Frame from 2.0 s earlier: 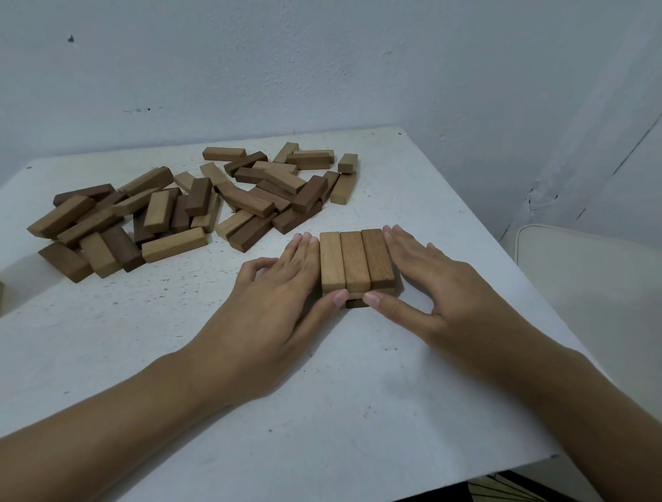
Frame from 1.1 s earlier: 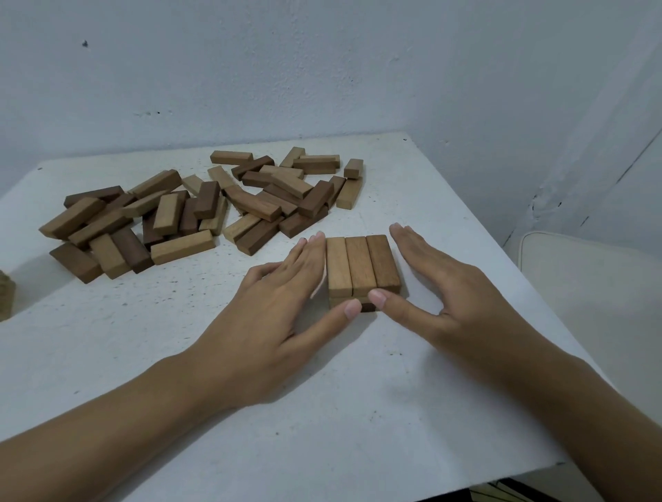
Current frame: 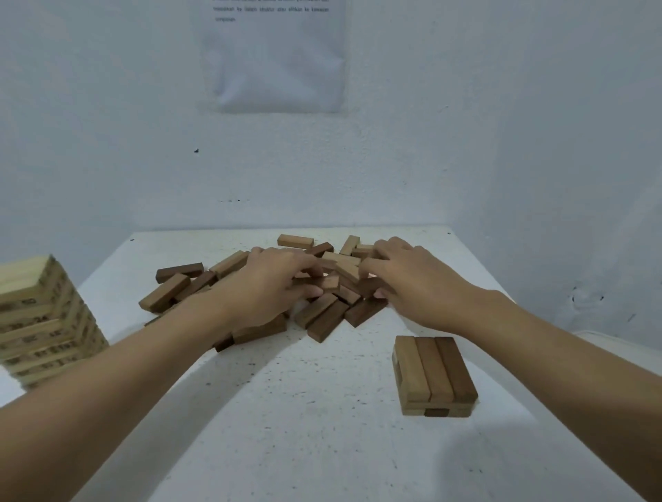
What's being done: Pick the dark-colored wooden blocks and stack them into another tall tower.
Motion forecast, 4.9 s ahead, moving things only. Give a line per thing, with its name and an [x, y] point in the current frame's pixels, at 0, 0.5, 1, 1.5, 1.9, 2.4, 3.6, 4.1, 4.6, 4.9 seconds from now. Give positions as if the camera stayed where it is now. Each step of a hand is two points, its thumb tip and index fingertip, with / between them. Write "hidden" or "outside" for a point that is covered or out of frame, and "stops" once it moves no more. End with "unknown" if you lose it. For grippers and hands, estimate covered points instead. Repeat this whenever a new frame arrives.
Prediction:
light tan wooden block: [260, 330] [260, 330] [260, 328] [264, 351] [256, 379] [249, 371] [249, 374] [255, 383] [335, 311] [426, 320]
medium brown wooden block: [316, 283] [219, 372] [246, 405] [271, 397] [273, 391] [246, 395] [248, 393] [250, 406] [336, 333] [430, 338]
dark brown wooden block: [369, 284] [303, 365] [292, 390] [301, 393] [292, 395] [259, 410] [248, 417] [248, 432] [337, 358] [434, 358]
left hand: [322, 287]/[320, 278] [264, 383]/[267, 369] [225, 344]/[245, 329] [241, 394]/[254, 371] [246, 423]/[262, 410] [245, 447]/[245, 381] [238, 435]/[256, 385] [240, 450]/[255, 391] [323, 369]/[324, 316] [421, 373]/[414, 328]
right hand: [376, 287]/[361, 278] [286, 343]/[294, 345] [261, 389]/[244, 363] [302, 391]/[259, 359] [308, 393]/[272, 351] [261, 418]/[262, 374] [260, 423]/[275, 357] [250, 446]/[260, 363] [354, 376]/[349, 303] [451, 375]/[434, 315]

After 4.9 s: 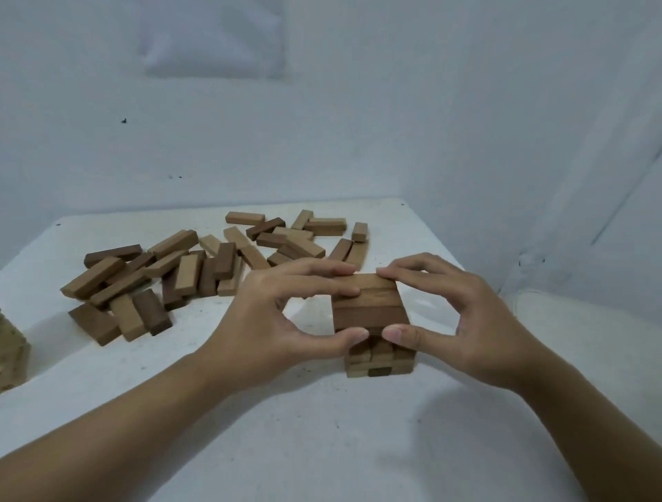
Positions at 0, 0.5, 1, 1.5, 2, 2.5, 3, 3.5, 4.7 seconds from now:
light tan wooden block: [365, 282] [375, 300] stops
medium brown wooden block: [367, 298] [378, 316] stops
dark brown wooden block: [370, 317] [382, 335] [384, 340] stops
light tan wooden block: [263, 284] [263, 284] [263, 284] [263, 284] [263, 284] [263, 284] [263, 284] [268, 279] [184, 377]
dark brown wooden block: [275, 293] [275, 293] [275, 293] [275, 293] [275, 293] [275, 293] [275, 293] [282, 289] [208, 364]
dark brown wooden block: [318, 279] [318, 279] [318, 279] [318, 279] [318, 279] [318, 279] [318, 279] [306, 285] [238, 353]
left hand: [359, 332]/[354, 290] [378, 351]/[369, 309] [384, 335]/[361, 261] [370, 369]/[347, 286] [361, 358]/[354, 293] [362, 363]/[354, 290] [333, 311]/[347, 266] [268, 304]/[274, 300] [177, 434]/[199, 333]
right hand: [386, 331]/[372, 276] [396, 347]/[382, 294] [405, 330]/[400, 255] [406, 354]/[401, 290] [408, 350]/[400, 293] [408, 350]/[401, 293] [424, 316]/[398, 270] [312, 272]/[320, 287] [207, 369]/[207, 329]

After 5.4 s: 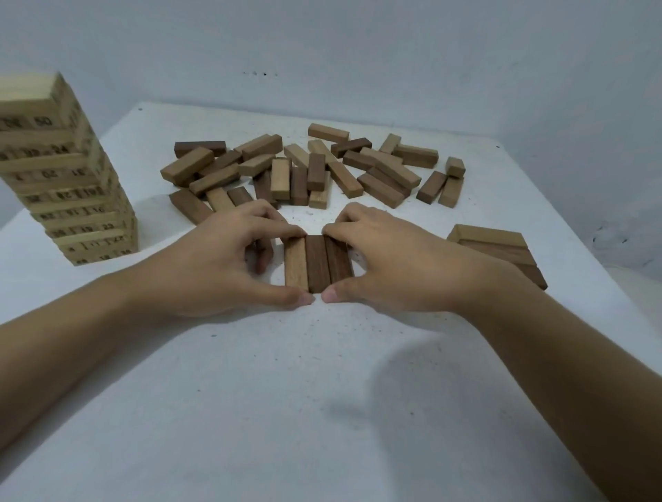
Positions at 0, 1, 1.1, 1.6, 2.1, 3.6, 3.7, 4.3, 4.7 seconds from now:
light tan wooden block: [296, 264] [411, 206] [438, 210] [475, 233] [472, 247] stops
dark brown wooden block: [318, 263] [441, 209] [468, 212] [500, 237] [497, 250] stops
dark brown wooden block: [339, 261] [471, 210] [496, 215] [524, 239] [519, 252] stops
left hand: [311, 302]/[315, 243] [435, 256]/[451, 177] [465, 255]/[477, 181] [514, 269]/[506, 217] [522, 292]/[500, 190] [493, 279]/[466, 214] [496, 286]/[470, 217] [481, 280]/[478, 223] [482, 280]/[478, 224]
right hand: [316, 292]/[323, 244] [444, 260]/[442, 167] [473, 261]/[469, 181] [517, 272]/[502, 209] [551, 275]/[531, 185] [548, 278]/[542, 210] [549, 282]/[538, 218] [534, 288]/[534, 216] [524, 283]/[531, 216]

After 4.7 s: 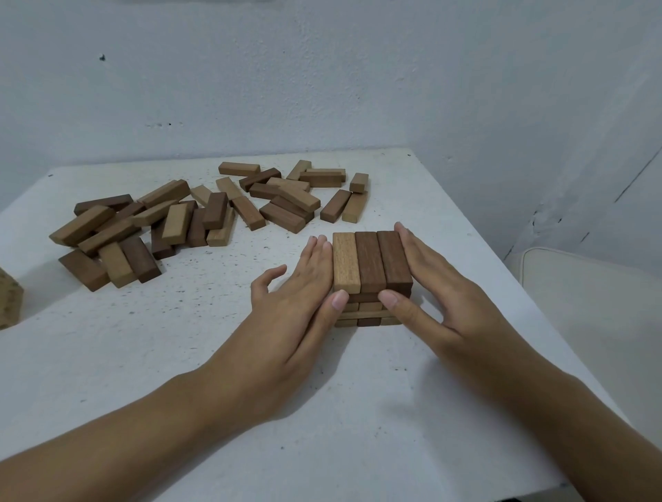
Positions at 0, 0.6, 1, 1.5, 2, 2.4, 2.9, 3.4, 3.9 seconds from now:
short stack of wooden blocks: [368, 315] [368, 315] [368, 315] [368, 315] [371, 312] [371, 312] [372, 292] [372, 273] [373, 272]
dark brown wooden block: [367, 297] [367, 297] [367, 297] [367, 297] [373, 296] [373, 294] [374, 275] [374, 257] [376, 256]
light tan wooden block: [345, 262] [345, 262] [345, 262] [345, 262] [345, 262] [347, 260] [351, 243] [354, 226] [356, 224]
dark brown wooden block: [370, 261] [370, 261] [370, 261] [370, 261] [370, 259] [370, 259] [374, 243] [376, 227] [377, 225]
dark brown wooden block: [394, 260] [394, 260] [394, 260] [394, 260] [394, 258] [394, 257] [397, 243] [397, 228] [399, 226]
left hand: [339, 295]/[340, 240] [335, 297]/[339, 246] [339, 299]/[340, 245] [345, 324]/[337, 269] [357, 316]/[348, 276] [355, 317]/[351, 274] [357, 298]/[362, 266] [360, 276]/[369, 253] [328, 277]/[329, 224]
right hand: [386, 290]/[398, 222] [388, 292]/[394, 225] [387, 293]/[388, 231] [391, 319]/[373, 264] [393, 315]/[368, 268] [394, 315]/[369, 267] [389, 296]/[377, 255] [387, 279]/[381, 241] [412, 274]/[406, 262]

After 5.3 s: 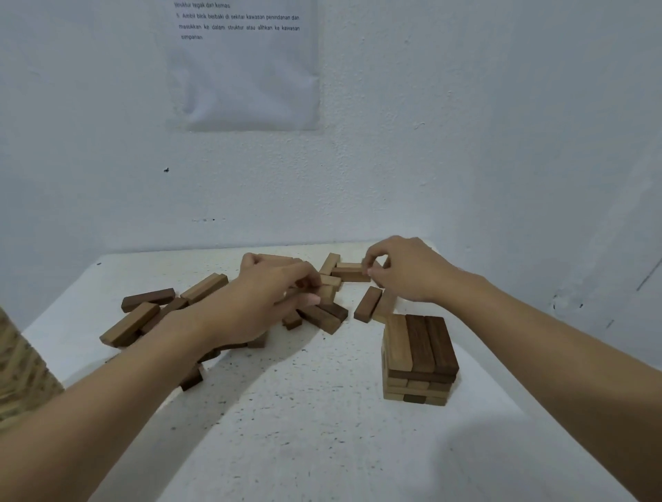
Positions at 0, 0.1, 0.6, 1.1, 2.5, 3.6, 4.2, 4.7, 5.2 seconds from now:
tan wooden block: [324, 293] [313, 304] [260, 422] [254, 416] [266, 414] [254, 397] [254, 401] [251, 403] [333, 333]
tan wooden block: [376, 269] [356, 272] [292, 366] [278, 400] [290, 409] [258, 418] [256, 422] [251, 429] [333, 359]
dark brown wooden block: hidden hidden hidden [195, 352] [240, 411] [246, 382] [250, 383] [248, 379] [329, 308]
left hand: [318, 290]/[318, 289] [310, 305]/[310, 301] [247, 422]/[278, 405] [197, 368]/[210, 353] [258, 452]/[245, 415] [245, 441]/[250, 396] [247, 447]/[249, 394] [238, 451]/[241, 395] [314, 378]/[319, 320]
right hand: [371, 264]/[364, 275] [359, 267]/[347, 278] [293, 361]/[285, 369] [243, 407]/[240, 391] [300, 404]/[266, 392] [264, 426]/[267, 357] [262, 438]/[264, 342] [257, 444]/[252, 382] [344, 375]/[341, 319]

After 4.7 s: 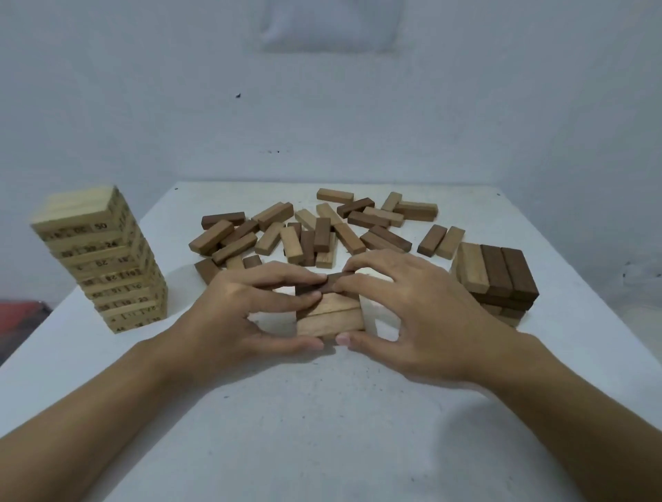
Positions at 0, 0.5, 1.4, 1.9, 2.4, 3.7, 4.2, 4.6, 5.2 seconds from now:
tan wooden block: [329, 303] [416, 243] [503, 256] stops
tan wooden block: [330, 323] [416, 264] [504, 273] stops
dark brown wooden block: [326, 284] [410, 221] [497, 243] stops
medium brown wooden block: [381, 242] [381, 242] [381, 242] [381, 242] [381, 242] [381, 242] [387, 256] [370, 266] [330, 299]
dark brown wooden block: [431, 240] [431, 240] [431, 240] [431, 240] [431, 240] [431, 240] [432, 239] [396, 251] [356, 275]
light tan wooden block: [450, 242] [450, 242] [450, 242] [450, 242] [450, 242] [450, 242] [445, 242] [410, 252] hidden
left hand: [322, 336]/[321, 295] [398, 277]/[403, 229] [496, 284]/[504, 245] [493, 291]/[473, 237] [475, 277]/[468, 235] [406, 223]/[414, 229] [390, 258]/[397, 265] [363, 278]/[380, 279] [313, 308]/[337, 307]
right hand: [338, 333]/[331, 285] [429, 277]/[427, 228] [515, 283]/[506, 244] [534, 286]/[534, 234] [532, 283]/[523, 243] [485, 200]/[466, 207] [440, 217]/[452, 231] [401, 236]/[414, 250] [372, 283]/[384, 298]

